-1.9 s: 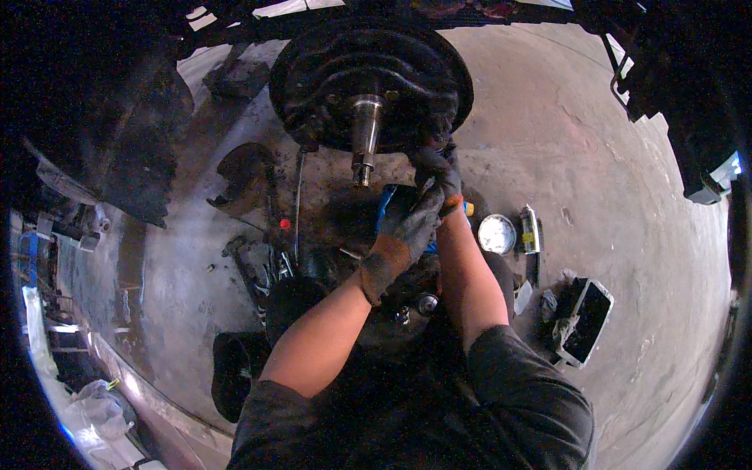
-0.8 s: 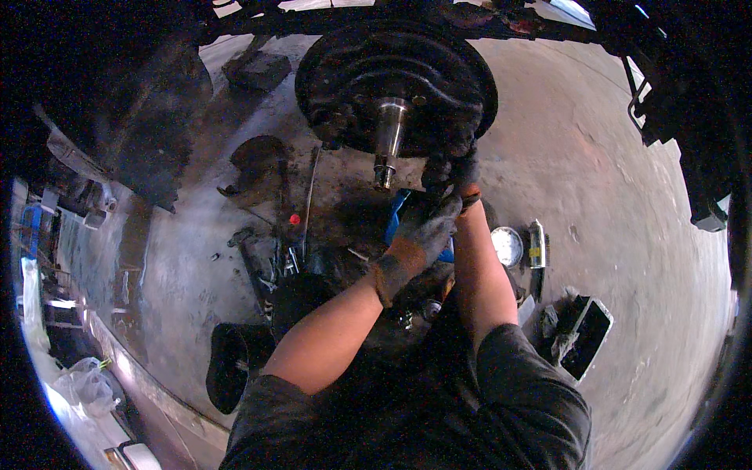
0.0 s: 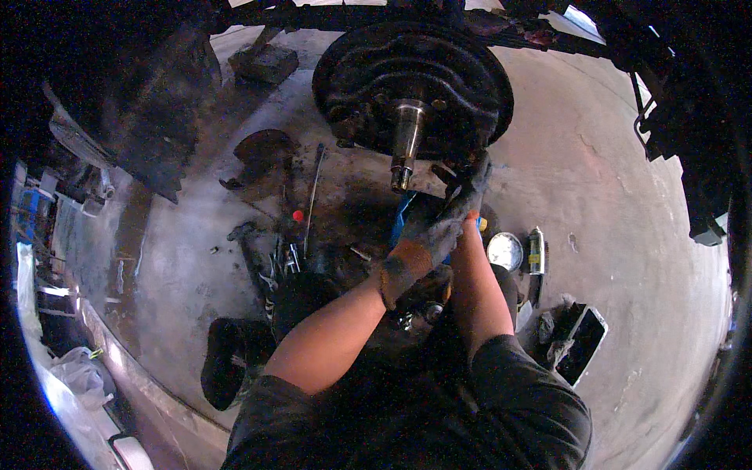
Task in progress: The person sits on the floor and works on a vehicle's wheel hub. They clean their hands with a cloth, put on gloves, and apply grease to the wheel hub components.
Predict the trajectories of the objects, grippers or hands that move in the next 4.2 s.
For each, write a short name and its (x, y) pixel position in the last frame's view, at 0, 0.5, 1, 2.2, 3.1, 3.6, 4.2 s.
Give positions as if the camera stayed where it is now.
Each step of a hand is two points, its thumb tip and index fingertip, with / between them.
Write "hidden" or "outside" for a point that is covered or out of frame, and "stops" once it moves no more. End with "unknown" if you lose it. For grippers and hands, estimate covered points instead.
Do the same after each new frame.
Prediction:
dark work glove with orange cuff: (465, 186) (471, 172) (471, 171) (476, 193) (484, 191) (479, 193) (465, 206)
left hand: (452, 230)/(463, 207) (460, 232)/(474, 208) (462, 236)/(473, 208) (461, 174)/(457, 159) (465, 177)/(460, 162) (470, 186)/(458, 168) (456, 188)/(444, 178)
right hand: (467, 158)/(473, 144) (467, 147)/(468, 136) (468, 146)/(462, 140) (456, 171)/(462, 152) (471, 162)/(465, 141) (468, 159)/(457, 149) (458, 171)/(440, 164)

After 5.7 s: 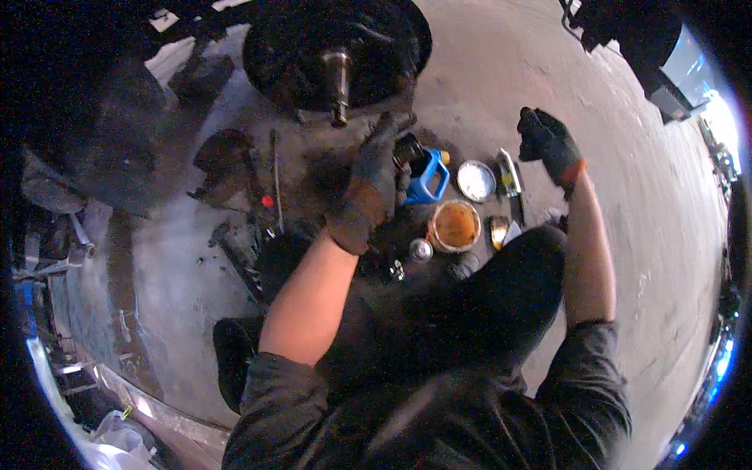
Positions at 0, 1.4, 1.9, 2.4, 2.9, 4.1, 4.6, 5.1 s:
black metal brake piston with lever bracket: (407, 148) (417, 146) (410, 131) (394, 138) (401, 136) (405, 138) (414, 129) (417, 146)
dark work glove with orange cuff: (550, 143) (495, 218) (515, 169) (441, 200) (453, 237) (438, 231) (479, 261) (416, 226)
left hand: (396, 119)/(415, 125) (399, 119)/(415, 147) (422, 142)/(415, 126) (401, 138)/(419, 141) (417, 151)/(437, 166) (389, 120)/(428, 140) (395, 119)/(411, 127) (397, 130)/(425, 145)
right hand: (522, 115)/(518, 125) (476, 227)/(471, 217) (489, 163)/(484, 166) (399, 178)/(396, 158) (413, 218)/(415, 178) (402, 209)/(417, 171) (490, 311)/(475, 268) (538, 192)/(531, 179)

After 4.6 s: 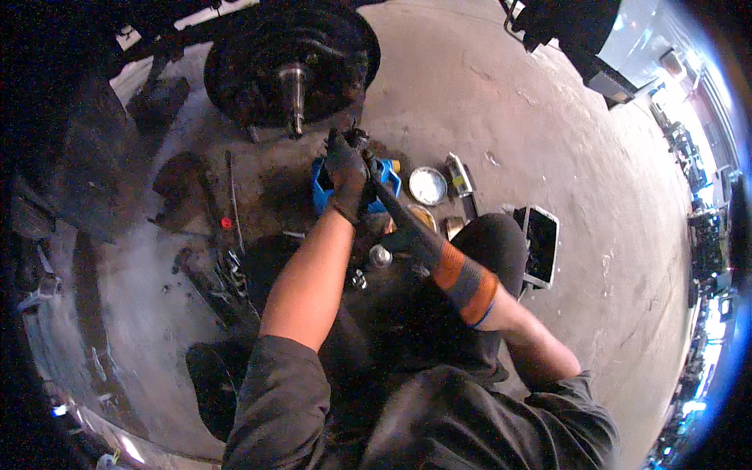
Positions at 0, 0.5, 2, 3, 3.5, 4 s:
black metal brake piston with lever bracket: (356, 140) (361, 154) (355, 157) (356, 150) (351, 149) (345, 152)
dark work glove with orange cuff: (432, 253) (368, 228) (359, 240) (362, 228) (361, 232) (354, 231)
left hand: (338, 132)/(354, 138) (341, 140)/(368, 152) (335, 134)/(361, 142) (337, 155)/(333, 137) (329, 139)/(349, 145) (322, 135)/(349, 147)
right hand: (452, 295)/(430, 258) (481, 184)/(472, 173) (437, 178)/(402, 139) (435, 225)/(435, 219) (423, 211)/(418, 206) (434, 178)/(422, 162)

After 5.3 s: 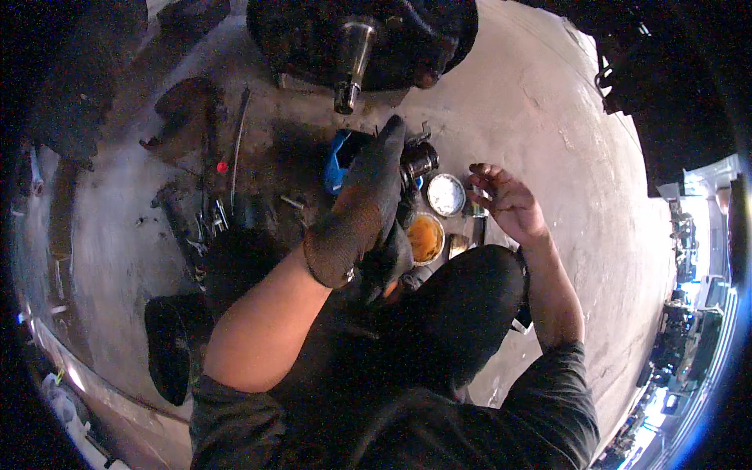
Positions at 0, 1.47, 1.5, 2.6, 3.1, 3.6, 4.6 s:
black metal brake piston with lever bracket: (418, 157) (423, 178) (421, 177) (426, 172) (440, 185) (447, 209) (449, 196)
dark work glove with orange cuff: (389, 258) (371, 283) (374, 287) (375, 299) (376, 276) (366, 283) (387, 271)
left hand: (400, 131)/(423, 149) (412, 163)/(428, 151) (415, 167)/(430, 154) (425, 203)/(437, 180) (430, 181)/(430, 142) (410, 208)/(443, 171) (421, 209)/(448, 170)
right hand: (499, 199)/(482, 170) (439, 268)/(430, 193) (439, 279)/(430, 201) (448, 263)/(432, 184) (516, 175)/(449, 175) (523, 201)/(466, 186) (463, 259)/(457, 206)

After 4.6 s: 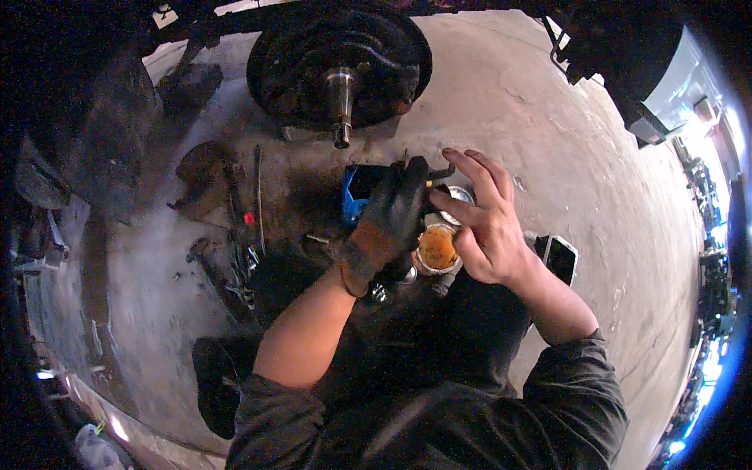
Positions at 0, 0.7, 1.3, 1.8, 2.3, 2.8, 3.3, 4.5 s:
black metal brake piston with lever bracket: (435, 193) (408, 176) (402, 175) (401, 173) (394, 174) (406, 171) (402, 171) (415, 186)
dark work glove with orange cuff: (399, 266) (400, 244) (390, 246) (389, 254) (382, 256) (387, 256) (389, 251) (396, 268)
left hand: (417, 210)/(427, 171) (381, 178)/(379, 153) (373, 183)/(375, 152) (381, 160)/(390, 162) (372, 188)/(365, 144) (389, 192)/(380, 150) (385, 188)/(374, 144) (407, 181)/(405, 152)
right hand: (448, 233)/(441, 197) (469, 252)/(455, 246) (467, 251)/(463, 245) (517, 135)/(452, 155) (462, 227)/(461, 213) (465, 256)/(458, 244) (458, 229)/(447, 217) (437, 212)/(408, 180)

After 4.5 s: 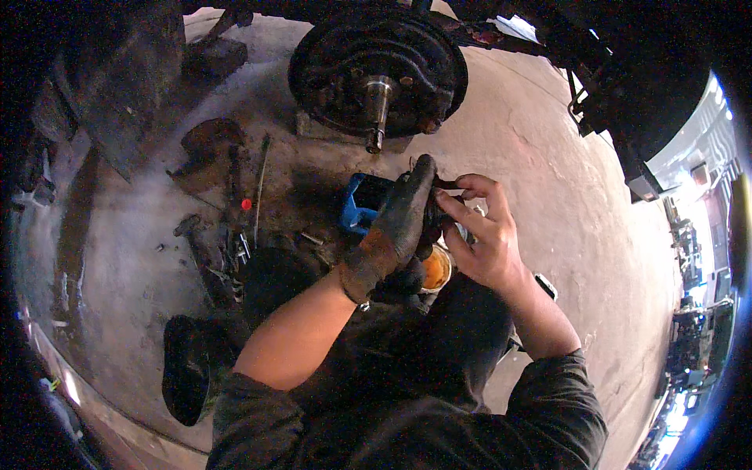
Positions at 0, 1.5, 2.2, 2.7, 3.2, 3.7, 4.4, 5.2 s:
black metal brake piston with lever bracket: (437, 202) (445, 203) (429, 189) (419, 191) (421, 188) (421, 192) (422, 204) (420, 199)
left hand: (433, 196)/(433, 169) (432, 211)/(434, 167) (414, 156)/(444, 171) (404, 168)/(428, 181) (405, 167)/(432, 172) (434, 216)/(436, 202) (443, 233)/(438, 199) (429, 220)/(436, 183)
right hand: (456, 229)/(439, 194) (442, 261)/(462, 218) (435, 245)/(452, 204) (447, 247)/(454, 197) (442, 242)/(452, 192) (443, 252)/(429, 197) (429, 244)/(431, 191) (418, 253)/(439, 197)

